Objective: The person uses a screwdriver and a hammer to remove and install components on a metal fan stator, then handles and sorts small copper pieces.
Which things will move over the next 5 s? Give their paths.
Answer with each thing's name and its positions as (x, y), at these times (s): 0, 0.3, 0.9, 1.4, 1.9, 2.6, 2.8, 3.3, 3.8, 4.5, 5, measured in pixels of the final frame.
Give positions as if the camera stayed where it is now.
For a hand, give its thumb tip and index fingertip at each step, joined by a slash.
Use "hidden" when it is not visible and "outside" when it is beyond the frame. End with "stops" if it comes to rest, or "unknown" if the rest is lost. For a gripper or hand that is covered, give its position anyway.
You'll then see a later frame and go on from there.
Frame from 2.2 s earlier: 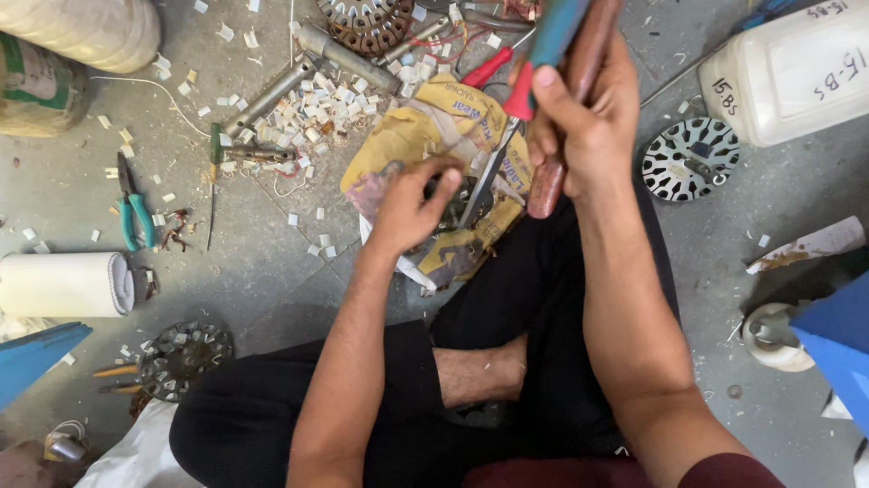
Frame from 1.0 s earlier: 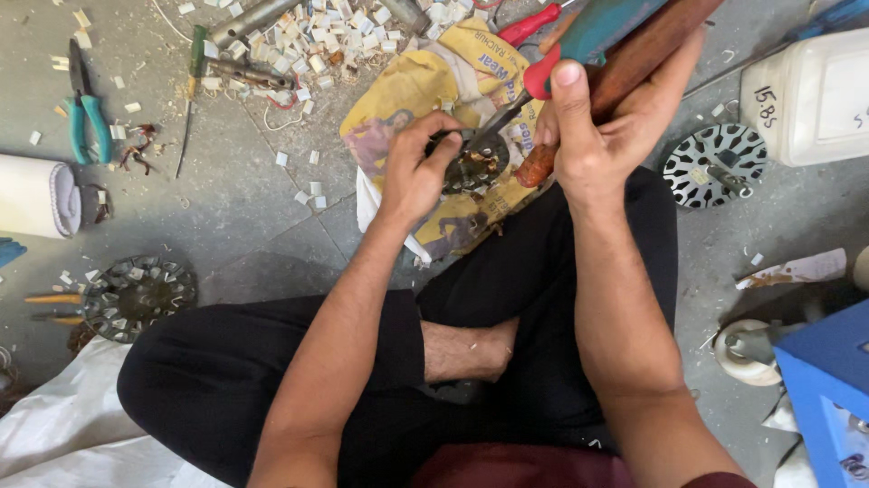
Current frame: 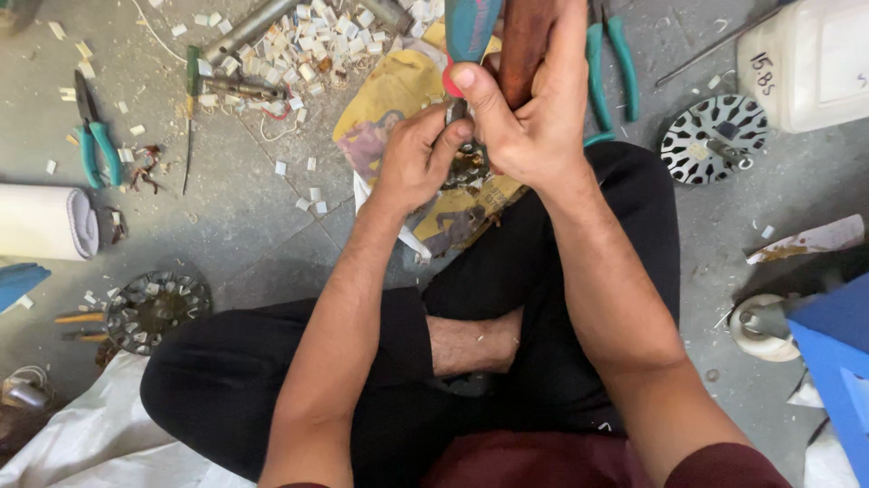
teal and red handled chisel-like screwdriver: (462, 65) (488, 38) (508, 9) (515, 20) (524, 15) (499, 10) (503, 24) (634, 31) (588, 34) (555, 59) (550, 59)
wooden-handled hammer: (527, 41) outside hidden outside outside outside outside (734, 10) (687, 9) (647, 33) (631, 42)
round metal fan stator: (462, 163) (466, 151) (464, 150) (464, 162) (471, 160) (468, 154) (473, 155) (469, 153) (473, 141) (487, 148) (495, 149)
left hand: (469, 123)/(468, 127) (479, 100)/(485, 112) (481, 94)/(484, 100) (485, 104)/(489, 112) (484, 111)/(488, 113) (491, 109)/(501, 113) (490, 112)/(495, 115) (485, 131)/(472, 117) (449, 122)/(451, 119) (502, 123)/(503, 106) (505, 119)/(511, 108)
right hand: (469, 65)/outside outside unknown

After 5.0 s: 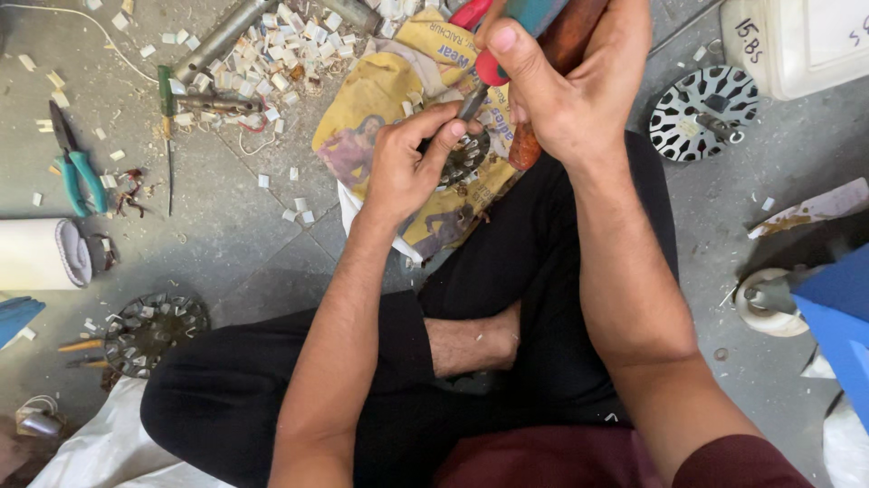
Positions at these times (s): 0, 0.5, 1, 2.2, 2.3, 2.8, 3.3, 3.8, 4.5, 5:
teal and red handled chisel-like screwdriver: (498, 61) (492, 65) (492, 27) outside outside outside outside outside (532, 11) outside
wooden-handled hammer: (570, 41) (564, 45) outside hidden outside hidden hidden outside outside outside
round metal fan stator: (459, 153) (466, 160) (472, 135) (474, 140) (469, 146) (479, 140) (473, 138) (472, 149) stops
left hand: (465, 122)/(472, 110) (478, 121)/(475, 119) (481, 105)/(470, 108) (496, 97)/(483, 97) (493, 96)/(484, 95) (502, 98)/(494, 93) (495, 93)/(490, 90) (492, 107)/(495, 106) (496, 116)/(487, 103) (469, 93)/(477, 93)
right hand: (503, 32)/(553, 2) (499, 36)/(543, 4) (495, 6)/outside unknown

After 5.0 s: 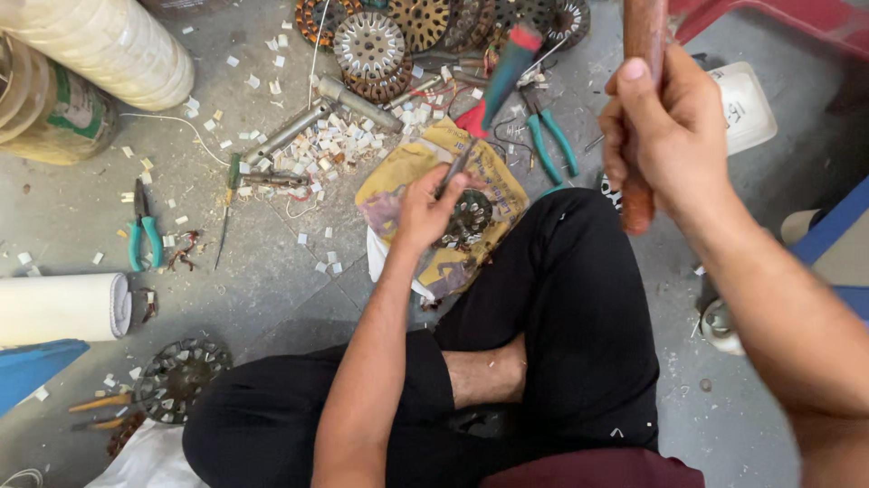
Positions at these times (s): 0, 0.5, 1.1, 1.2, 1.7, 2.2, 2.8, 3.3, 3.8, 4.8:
teal and red handled chisel-like screwdriver: (481, 122) (396, 160) (379, 162) stops
wooden-handled hammer: (642, 68) (552, 133) (538, 126) (544, 120) (548, 133) stops
round metal fan stator: (463, 218) (463, 218) (468, 230) (464, 230) (458, 223) (468, 227) (446, 224) (425, 193) (425, 194) (411, 148)
left hand: (464, 177)/(467, 181) (405, 191)/(401, 204) (462, 232)/(447, 205) (449, 236)/(435, 211) (436, 234)/(425, 214) (459, 225)/(440, 216) (432, 200)/(416, 185) (420, 198)/(415, 187) (433, 204)/(403, 177) (406, 244)/(404, 217)
right hand: (619, 72)/(617, 92) (536, 140)/(550, 140) (527, 140)/(556, 115) (531, 136)/(560, 113) (686, 217)/(713, 198) (540, 413)/(551, 401) (527, 229)/(537, 218) (493, 131)/(481, 106) (484, 152)/(486, 137) (484, 233)/(474, 225)

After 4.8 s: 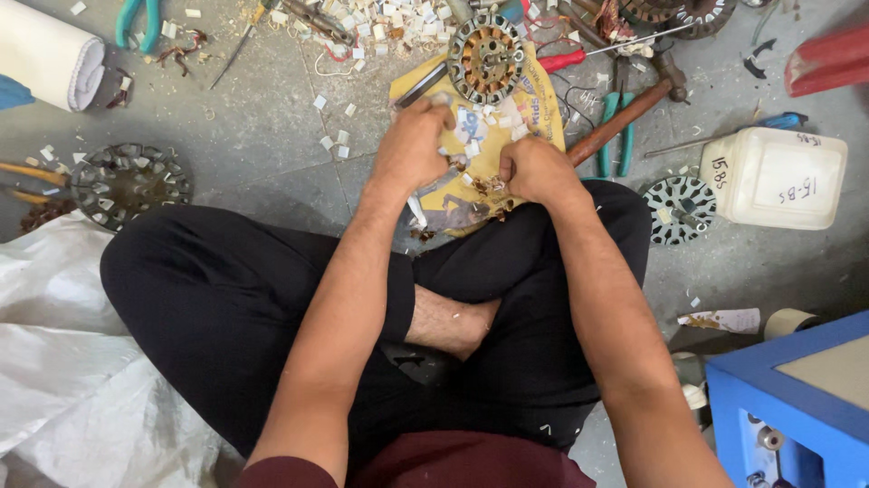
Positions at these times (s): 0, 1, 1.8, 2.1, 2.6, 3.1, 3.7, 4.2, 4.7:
bunch of small copper pieces: (489, 187) (489, 187) (486, 189) (464, 159) (479, 174) (503, 157) (534, 135) (498, 139) (509, 155)
left hand: (436, 156)/(448, 128) (451, 179)/(462, 150) (477, 169)/(474, 163) (458, 141)/(453, 137) (446, 172)/(467, 146) (457, 168)/(471, 157) (450, 149)/(451, 143) (493, 146)/(491, 132) (505, 158)/(505, 138)
right hand: (513, 188)/(508, 174) (513, 184)/(514, 170) (505, 182)/(501, 172) (531, 157)/(534, 146) (496, 192)/(487, 178) (496, 180)/(493, 171) (543, 134)/(542, 125) (503, 150)/(500, 132) (519, 106)/(492, 137)

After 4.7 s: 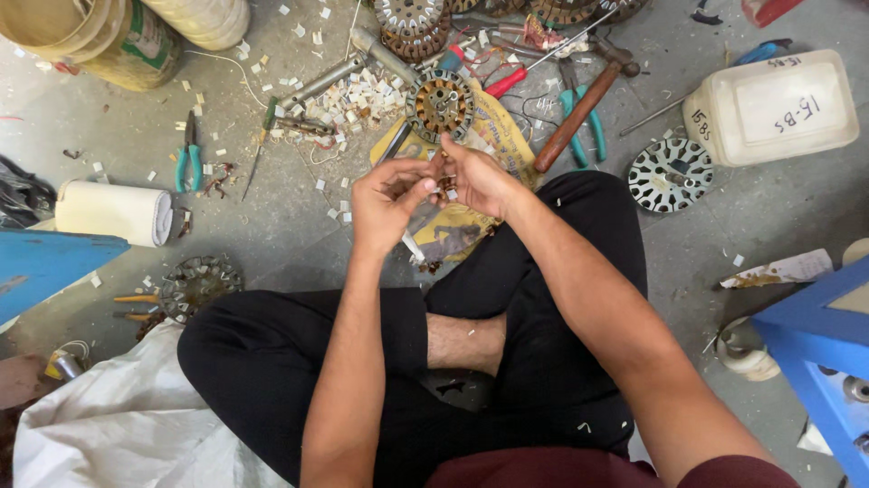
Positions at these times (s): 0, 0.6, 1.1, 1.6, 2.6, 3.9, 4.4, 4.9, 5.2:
bunch of small copper pieces: (444, 179) (396, 207) (421, 192) (432, 194) (383, 187) (362, 212) (380, 211) (397, 206) (339, 60)
left hand: (433, 183)/(427, 167) (363, 174)/(400, 154) (383, 166)/(413, 156) (396, 161)/(430, 160) (356, 159)/(370, 165) (328, 192)/(352, 193) (344, 192)/(371, 191) (365, 187)/(389, 188) (380, 195)/(385, 179)
right hand: (444, 137)/(432, 169) (391, 182)/(383, 188) (405, 171)/(384, 164) (433, 191)/(405, 184) (476, 159)/(474, 136) (422, 275)/(415, 261) (427, 267)/(416, 258) (411, 197)/(403, 191) (432, 170)/(404, 180)

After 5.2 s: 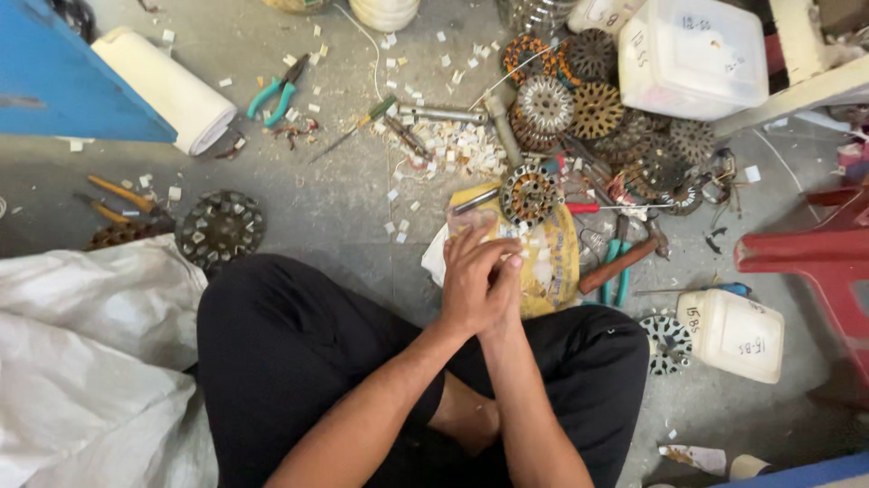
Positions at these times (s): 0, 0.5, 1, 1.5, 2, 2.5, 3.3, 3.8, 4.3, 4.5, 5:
yellow printed cloth bag: (519, 252) (519, 252) (519, 252) (521, 250) (522, 237) (522, 237) (522, 237) (522, 237) (515, 242) (508, 251) (499, 260)
bunch of small copper pieces: (490, 119) outside hidden hidden hidden hidden hidden hidden hidden hidden hidden
left hand: (509, 259)/(510, 247) (471, 214)/(475, 224) (433, 202)/(435, 205) (415, 214)/(415, 218) (465, 242)/(455, 229) (435, 346)/(428, 353) (480, 389)/(483, 349) (465, 384)/(454, 372) (432, 346)/(431, 326) (428, 348)/(427, 329) (461, 321)/(458, 308)
right hand: (510, 251)/(481, 245) outside (512, 223)/(519, 216) (479, 320)/(472, 307) (492, 313)/(477, 284) (485, 325)/(487, 312) (474, 325)/(488, 326) (456, 336)/(460, 333) (527, 324)/(530, 314) (529, 318)/(526, 303) (512, 313)/(513, 300)

